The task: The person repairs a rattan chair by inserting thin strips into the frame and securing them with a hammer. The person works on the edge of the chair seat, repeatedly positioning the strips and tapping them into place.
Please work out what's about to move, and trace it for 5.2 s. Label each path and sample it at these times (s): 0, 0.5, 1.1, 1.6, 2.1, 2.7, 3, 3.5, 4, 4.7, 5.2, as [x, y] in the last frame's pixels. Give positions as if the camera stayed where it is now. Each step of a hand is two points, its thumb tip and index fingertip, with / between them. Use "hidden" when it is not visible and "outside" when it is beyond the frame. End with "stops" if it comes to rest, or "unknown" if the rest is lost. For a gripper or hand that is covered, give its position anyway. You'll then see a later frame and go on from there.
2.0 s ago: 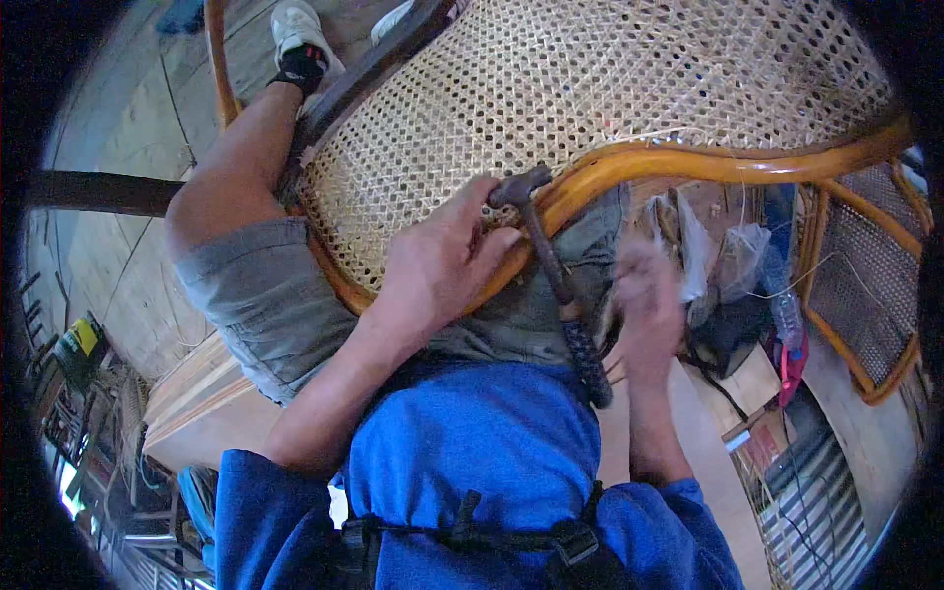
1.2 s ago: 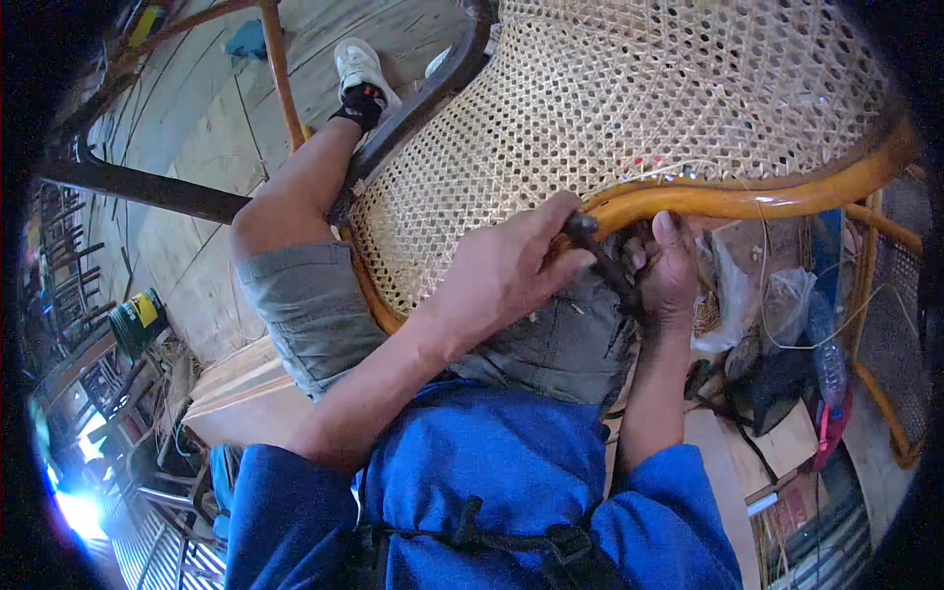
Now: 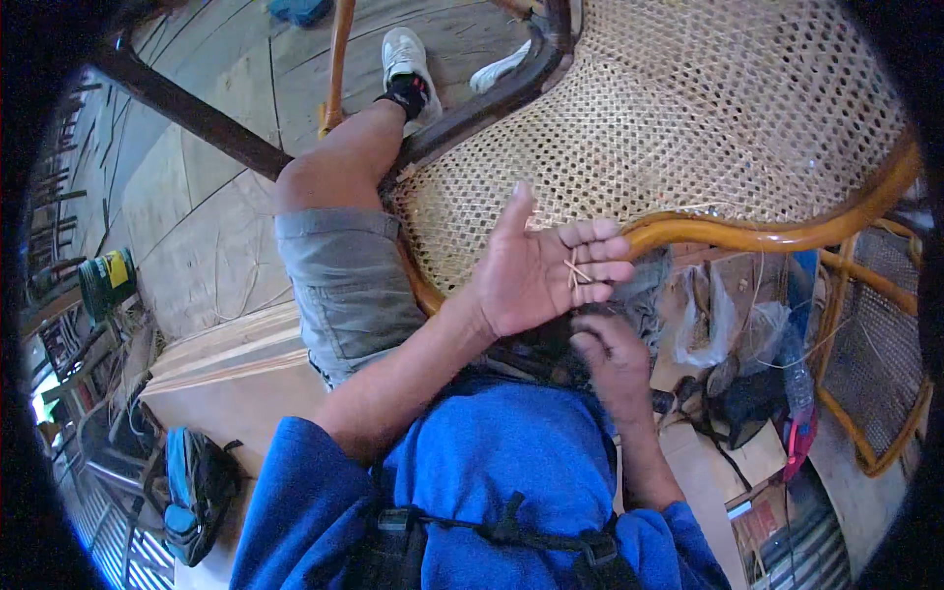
dark metal scissors: hidden hidden hidden [633, 366] [637, 368] [634, 367] [631, 363] [644, 366] [649, 368] [633, 407] [633, 407]
thin rattan peg: hidden hidden [597, 277] hidden hidden [673, 309] [672, 323] hidden hidden [677, 334] [709, 304]
left hand: [518, 180]/[614, 227] [498, 188]/[607, 227] [591, 271]/[602, 268] [599, 271]/[599, 283] [655, 307]/[651, 316] [674, 316]/[670, 321] [674, 321]/[670, 325] [668, 336]/[661, 336] [654, 339]/[646, 336] [675, 334]/[665, 339] [672, 268]/[667, 282]
right hand: [575, 339]/[577, 323] [595, 285]/[601, 265] [606, 276]/[627, 252] [680, 381]/[680, 375] [632, 367]/[638, 355] [624, 382]/[636, 361] [619, 380]/[639, 354] [639, 357]/[641, 346] [641, 355]/[642, 349] [679, 338]/[679, 328] [722, 306]/[726, 298]

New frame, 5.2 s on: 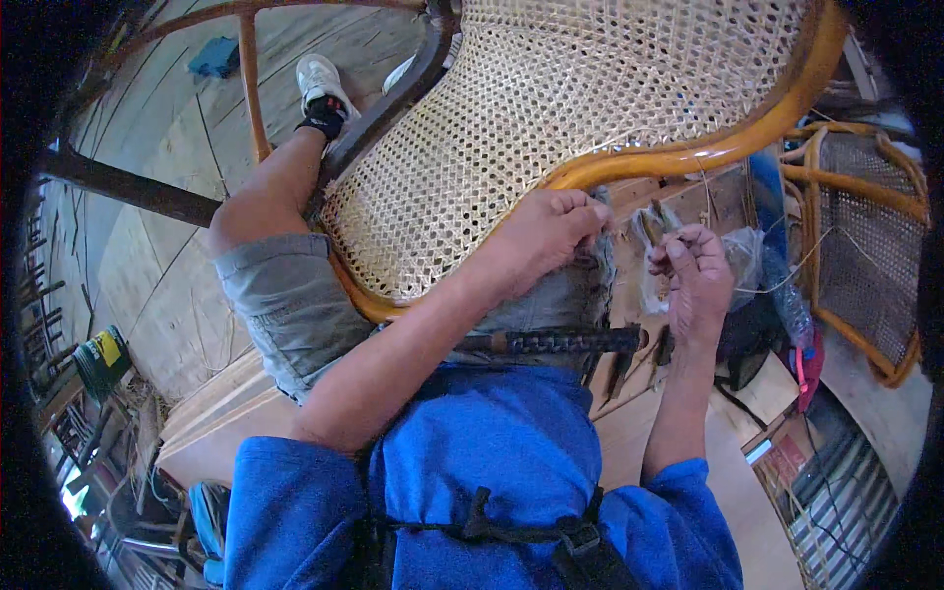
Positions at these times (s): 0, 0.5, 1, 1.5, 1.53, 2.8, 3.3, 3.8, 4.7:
left hand: [603, 214]/[604, 230] [583, 259]/[573, 255] [585, 266]/[581, 264] [587, 269]/[581, 264] [587, 268]/[580, 263] [590, 265]/[592, 258] [594, 267]/[592, 259] [594, 268]/[594, 260] [442, 131]/[447, 138]
right hand: [675, 242]/[678, 233] [627, 154]/[621, 143] [608, 152]/[605, 145] [605, 161]/[599, 153] [604, 159]/[599, 150] [608, 151]/[598, 138] [609, 154]/[599, 144] [610, 161]/[603, 152] [510, 361]/[518, 336]

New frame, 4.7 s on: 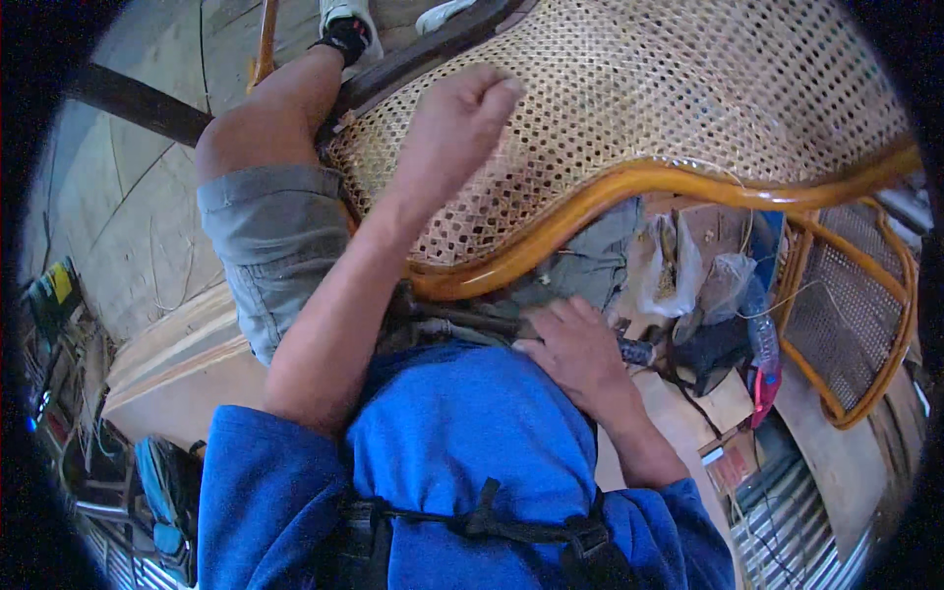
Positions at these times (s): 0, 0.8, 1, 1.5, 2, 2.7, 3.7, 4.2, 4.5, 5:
hammer with black wrapped handle: [516, 327] [678, 256] [689, 253] [671, 255] [675, 251] [674, 251] [649, 261] [626, 276] [522, 327] [530, 329]
bunch of small rattan pegs: hidden hidden hidden hidden hidden hidden hidden [418, 309] [457, 277] [526, 223]
left hand: [515, 89]/[510, 97] [475, 117]/[462, 117] [473, 117]/[460, 117] [475, 117]/[461, 117] [530, 120]/[510, 115] [583, 173]/[545, 151] [446, 310]/[462, 275] [416, 278]/[429, 244] [355, 160]/[428, 165] [427, 136]/[541, 161]
right hand: [523, 345]/[533, 320] [671, 261]/[673, 262] [675, 264]/[674, 263] [662, 258]/[669, 253] [656, 260]/[659, 267] [658, 262]/[660, 276] [635, 264]/[636, 277] [606, 285]/[616, 293] [536, 353]/[549, 314] [546, 246]/[559, 221]

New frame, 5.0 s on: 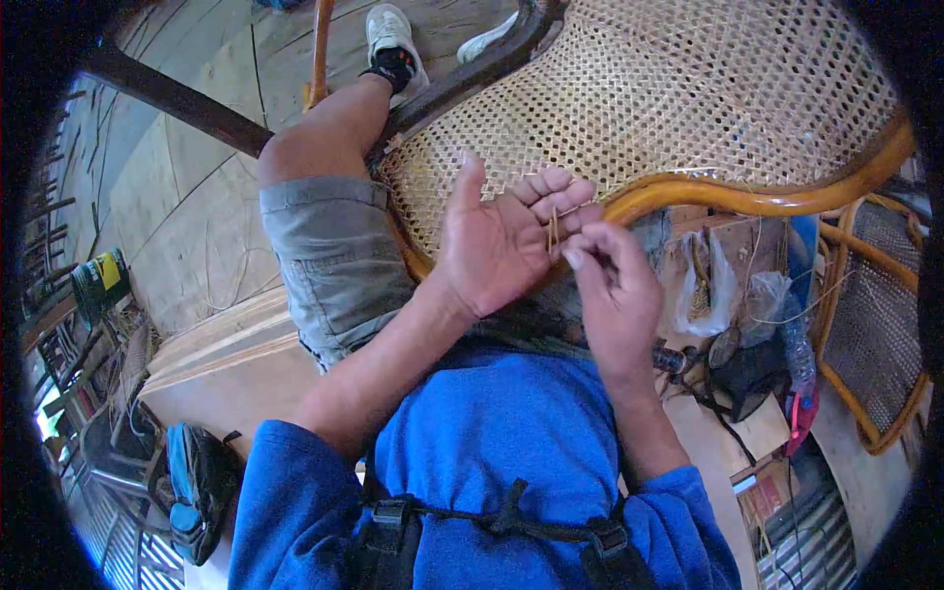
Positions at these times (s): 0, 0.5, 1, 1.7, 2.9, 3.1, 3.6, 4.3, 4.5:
bunch of small rattan pegs: [553, 232] [562, 222] [570, 223] hidden hidden hidden hidden hidden hidden
left hand: [464, 154]/[564, 175] [473, 155]/[577, 175] [497, 154]/[595, 180] [578, 194]/[588, 219] [581, 201]/[590, 231] [581, 203]/[589, 234] [587, 201]/[590, 231] stops
right hand: [572, 254]/[583, 230] [563, 241]/[574, 221] [569, 249]/[578, 221] [697, 186]/[698, 180] [689, 171]/[691, 168] [687, 169]/[689, 164] [691, 172]/[692, 163] [694, 180]/[689, 168] [697, 182]/[689, 171]

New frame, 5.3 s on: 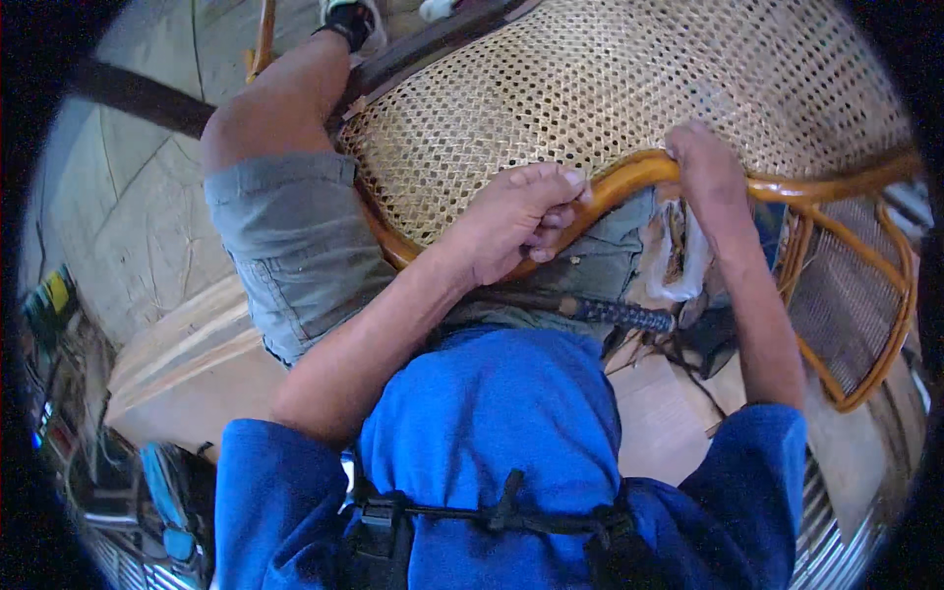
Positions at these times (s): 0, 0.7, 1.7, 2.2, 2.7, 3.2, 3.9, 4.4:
hammer with black wrapped handle: [555, 304] [555, 304] [555, 304] [604, 317] [711, 250] [705, 237] [691, 239] [642, 241]
left hand: [579, 172]/[585, 201] [641, 138]/[615, 134] [666, 142]/[620, 129] [659, 141]/[615, 126] [656, 143]/[623, 128] [644, 135]/[617, 122] [633, 157]/[615, 138] [553, 72]/[554, 76]
right hand: [678, 149]/[679, 150] [686, 148]/[700, 154] [653, 223]/[654, 213] [624, 339]/[621, 316] [706, 243]/[697, 239] [700, 234]/[694, 236] [680, 240]/[682, 232] [630, 251]/[643, 237]

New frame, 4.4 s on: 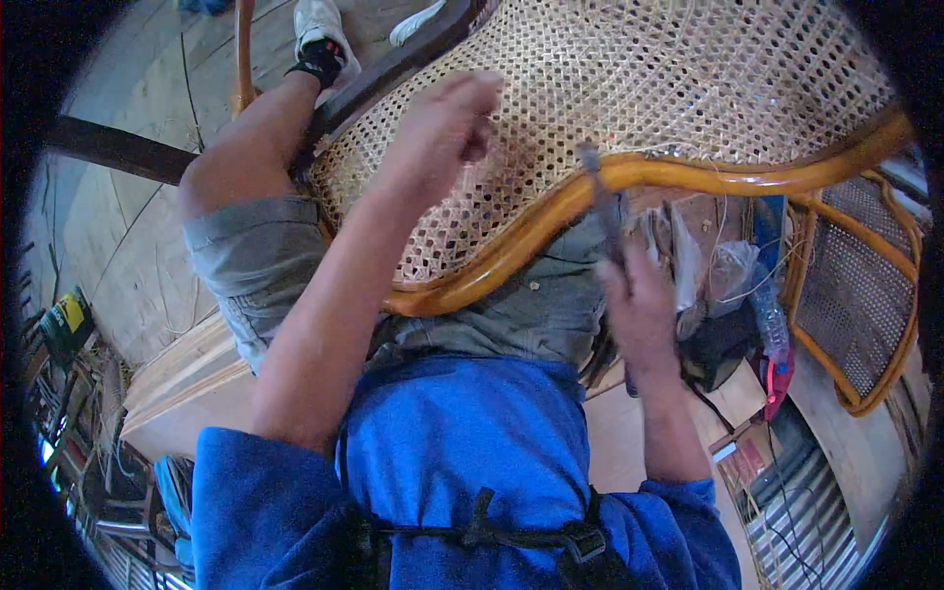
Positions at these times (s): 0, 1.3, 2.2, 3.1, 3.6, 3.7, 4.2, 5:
hammer with black wrapped handle: [615, 254] [500, 327] stops
dark metal scissors: [603, 352] [603, 352] hidden hidden [632, 329] [631, 344] [686, 288] [613, 364]
thin rattan peg: hidden hidden [588, 271] [585, 255] [615, 196] [635, 202] [680, 238] hidden
left hand: [496, 85]/[504, 89] [536, 197]/[585, 189] [568, 270]/[567, 269] [572, 261]/[571, 265] [618, 208]/[620, 213] [634, 210]/[636, 218] [676, 250]/[666, 257] [636, 259]/[642, 248]
right hand: [600, 266]/[617, 249] [551, 246]/[568, 234] [596, 322]/[600, 312] [630, 309]/[630, 301] [619, 322]/[624, 307] [641, 320]/[639, 313] [667, 293]/[669, 275] [657, 314]/[652, 304]

